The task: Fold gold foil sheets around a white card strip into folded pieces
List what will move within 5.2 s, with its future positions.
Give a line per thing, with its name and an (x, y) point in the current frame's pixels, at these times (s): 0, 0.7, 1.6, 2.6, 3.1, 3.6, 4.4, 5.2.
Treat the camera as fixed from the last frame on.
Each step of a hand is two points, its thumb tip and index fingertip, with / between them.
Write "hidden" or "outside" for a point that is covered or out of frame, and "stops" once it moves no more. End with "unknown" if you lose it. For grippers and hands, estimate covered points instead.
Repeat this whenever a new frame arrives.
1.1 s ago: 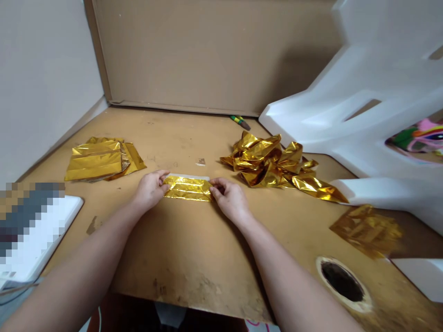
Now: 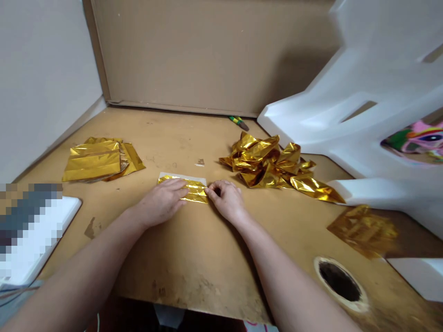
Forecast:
left hand: (183, 199)/(190, 194) (196, 228)/(200, 194) (184, 229)/(177, 186) (192, 215)/(181, 186) (187, 212)/(178, 186) (187, 212)/(178, 185) (181, 200)/(173, 182) (168, 189)/(174, 183)
right hand: (206, 188)/(208, 194) (173, 212)/(174, 187) (169, 214)/(171, 189) (184, 210)/(188, 189) (177, 217)/(175, 187) (190, 208)/(194, 186) (189, 206)/(194, 187) (200, 191)/(198, 182)

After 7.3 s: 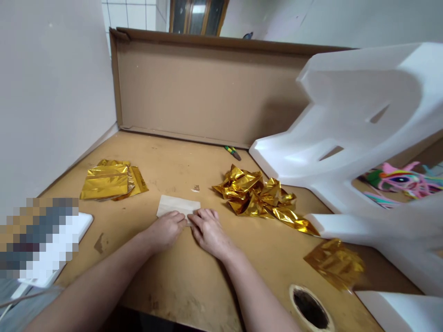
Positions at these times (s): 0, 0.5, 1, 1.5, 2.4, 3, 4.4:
left hand: (181, 227)/(186, 228) (180, 230)/(181, 224) (168, 224)/(164, 223) (163, 216)/(154, 220) (180, 233)/(185, 225) (180, 233)/(186, 225) (165, 215)/(158, 224)
right hand: (193, 224)/(186, 219) (186, 228)/(184, 220) (193, 227)/(191, 221) (196, 230)/(194, 221) (176, 234)/(179, 220) (173, 239)/(179, 220) (191, 231)/(194, 224)

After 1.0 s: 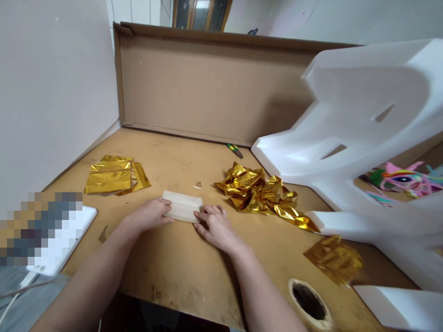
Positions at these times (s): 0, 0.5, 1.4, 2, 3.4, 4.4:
left hand: (171, 219)/(167, 218) (166, 212)/(157, 215) (183, 228)/(187, 220) (182, 228)/(188, 221) (168, 210)/(161, 219) (163, 204)/(165, 205)
right hand: (196, 222)/(193, 217) (198, 225)/(196, 217) (178, 228)/(182, 216) (176, 233)/(181, 216) (193, 226)/(197, 220) (201, 212)/(199, 213)

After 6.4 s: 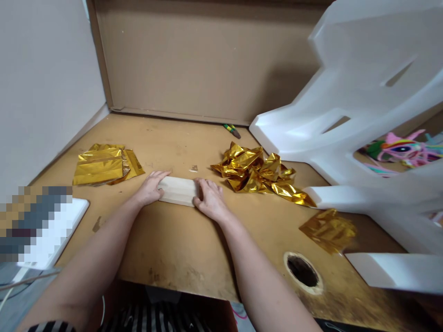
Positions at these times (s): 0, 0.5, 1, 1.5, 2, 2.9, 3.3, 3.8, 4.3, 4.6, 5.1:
left hand: (159, 190)/(171, 173) (159, 189)/(172, 175) (159, 193)/(170, 194) (186, 216)/(186, 194) (185, 220)/(184, 192) (166, 201)/(167, 193) (175, 207)/(177, 200) (174, 209)/(184, 200) (189, 217)/(188, 193) (191, 223)/(185, 196) (181, 220)/(176, 194)
right hand: (197, 198)/(192, 181) (195, 197)/(195, 173) (194, 196)/(185, 195) (194, 198)/(184, 194) (184, 207)/(178, 191) (189, 208)/(185, 199) (188, 209)/(185, 199) (166, 222)/(171, 193) (175, 219)/(184, 193) (174, 218)/(184, 191) unknown

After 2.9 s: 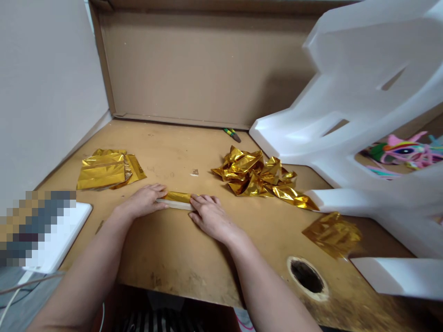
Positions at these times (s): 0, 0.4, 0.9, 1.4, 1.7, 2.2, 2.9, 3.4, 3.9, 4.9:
gold foil sheet with white backing: (179, 200) (180, 200) (179, 199) (179, 200) (178, 200) (181, 201) (180, 200) (173, 206) (183, 197) (189, 194)
left hand: (167, 205)/(168, 198) (176, 211)/(179, 204) (175, 213)/(185, 204) (191, 222)/(189, 198) (192, 227)/(187, 200) (182, 224)/(177, 198) (175, 198)/(172, 191) (172, 197)/(182, 192) (180, 205)/(187, 206) (182, 211)/(187, 206)
right hand: (190, 212)/(186, 203) (189, 213)/(186, 203) (167, 226)/(173, 197) (176, 224)/(185, 197) (176, 222)/(185, 196) unknown

